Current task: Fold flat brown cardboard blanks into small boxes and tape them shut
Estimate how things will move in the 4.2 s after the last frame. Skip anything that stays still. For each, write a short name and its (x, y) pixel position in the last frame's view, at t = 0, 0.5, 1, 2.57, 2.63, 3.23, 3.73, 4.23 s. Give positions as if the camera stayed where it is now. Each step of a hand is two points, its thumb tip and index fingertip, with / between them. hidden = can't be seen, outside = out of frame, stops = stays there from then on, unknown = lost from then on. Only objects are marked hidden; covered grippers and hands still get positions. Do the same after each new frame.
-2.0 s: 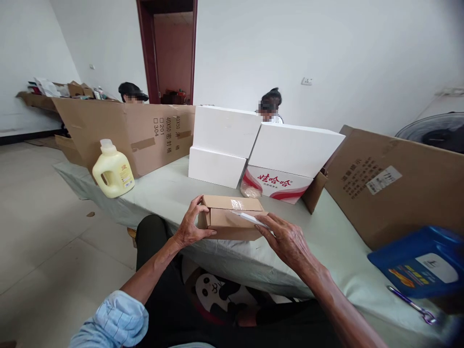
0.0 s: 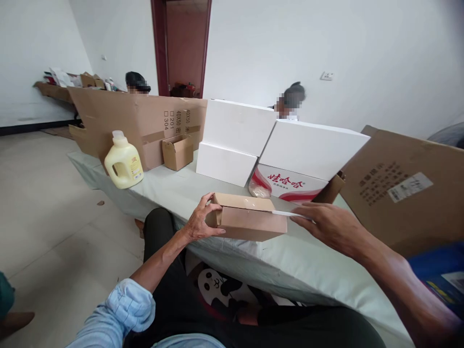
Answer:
small brown cardboard box: (248, 217) (248, 215) (242, 218) (244, 224) (244, 224) (243, 226) (239, 240) (238, 247)
white utility knife: (288, 214) (289, 242) hidden (304, 253) stops
left hand: (223, 231)/(221, 208) (223, 232)/(222, 208) (219, 228)/(222, 201) (241, 209)/(239, 215) (242, 210)/(239, 216) (239, 197)/(235, 202) (234, 216)/(227, 222) (237, 233)/(228, 239)
right hand: (291, 213)/(294, 218) (290, 245)/(290, 246) (275, 219)/(275, 208) (265, 216)/(260, 215) (265, 216)/(260, 215) (267, 218)/(266, 231) (263, 233)/(265, 255) (265, 249)/(264, 270)

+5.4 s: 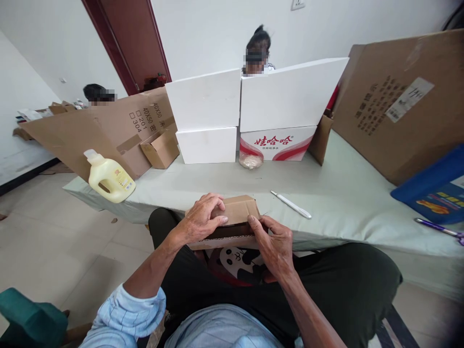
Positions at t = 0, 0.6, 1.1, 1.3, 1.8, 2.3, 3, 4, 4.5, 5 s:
small brown cardboard box: (228, 221) (232, 220) (233, 220) (233, 220) (233, 221) (224, 226) (233, 230) (234, 224) (235, 221) (241, 220)
left hand: (223, 217)/(223, 212) (231, 228)/(228, 223) (230, 220)/(227, 226) (229, 217)/(228, 224) (225, 216)/(225, 226) (219, 194)/(216, 201) (238, 154)/(239, 158) (255, 164)/(253, 163) (253, 162)/(256, 159) (226, 187)/(233, 181)
right hand: (251, 215)/(256, 234) (251, 216)/(256, 235) (251, 216)/(256, 235) (252, 217)/(256, 235) (251, 218)/(255, 237) (254, 227)/(258, 245) (263, 226)/(267, 244) unknown

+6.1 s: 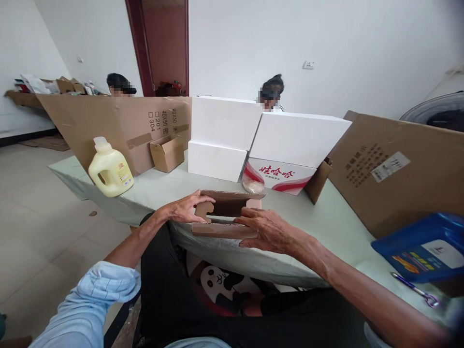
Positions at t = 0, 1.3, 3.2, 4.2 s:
small brown cardboard box: (226, 213) (239, 211) (341, 180) (338, 181)
left hand: (203, 222)/(215, 202) (210, 190)/(196, 179) (217, 223)/(215, 223) (212, 229)/(213, 228)
right hand: (240, 241)/(234, 225) (258, 222)/(258, 217) (325, 193)/(331, 196) (292, 239)/(291, 238)

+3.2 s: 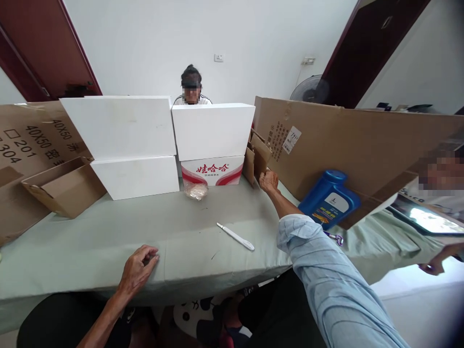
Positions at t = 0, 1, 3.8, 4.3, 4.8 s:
small brown cardboard box: (67, 188) (67, 188) (67, 188) (63, 189) (109, 245)
left hand: (157, 256)/(157, 255) (148, 270)/(152, 266) (54, 188)/(48, 172) (47, 198)/(41, 194) (59, 270)/(62, 275)
right hand: (255, 173)/(260, 175) (240, 232)/(240, 230) unknown

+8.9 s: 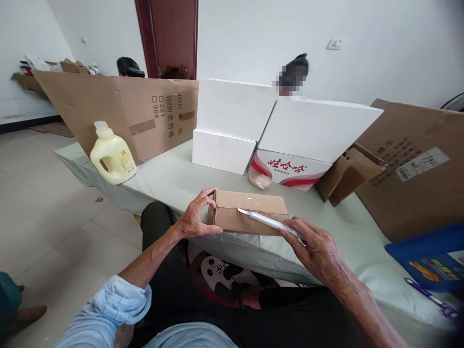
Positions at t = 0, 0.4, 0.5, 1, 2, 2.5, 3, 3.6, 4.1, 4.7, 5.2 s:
white utility knife: (270, 222) (268, 218) (268, 216) (310, 217) (329, 260) stops
left hand: (222, 231)/(214, 210) (221, 231)/(214, 211) (221, 231)/(214, 211) (219, 228)/(214, 209) (224, 219)/(229, 207) (236, 214)/(241, 205) (246, 199)/(251, 197) (249, 193)/(254, 197) (249, 191)/(248, 197) (248, 193)/(248, 199) (250, 194)/(250, 201)
right hand: (283, 229)/(275, 222) (285, 225)/(278, 221) (283, 221)/(280, 222) (334, 221)/(331, 224) (261, 225)/(268, 203) (260, 216)/(263, 211) (255, 209)/(259, 195) (253, 211)/(259, 194) stops

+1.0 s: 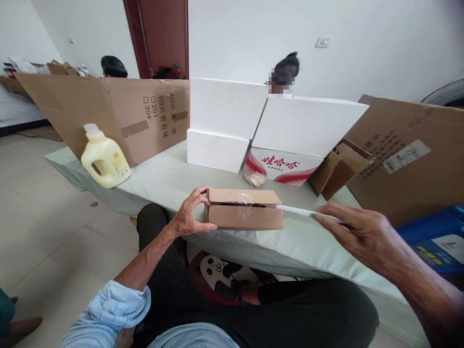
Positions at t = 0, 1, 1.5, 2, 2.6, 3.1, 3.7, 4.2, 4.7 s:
white utility knife: (301, 212) (321, 252) stops
left hand: (215, 227)/(209, 208) (219, 217)/(224, 205) (231, 212)/(235, 203) (241, 196)/(245, 195) (244, 190)/(248, 194) (243, 188)/(243, 195) (242, 191)/(242, 197) (244, 192)/(245, 198) (243, 195)/(244, 202)
right hand: (325, 214)/(323, 218) (256, 222)/(262, 200) (254, 212)/(257, 208) (250, 206)/(253, 192) (248, 208)/(253, 191) (246, 210)/(252, 192) (247, 210)/(252, 193) stops

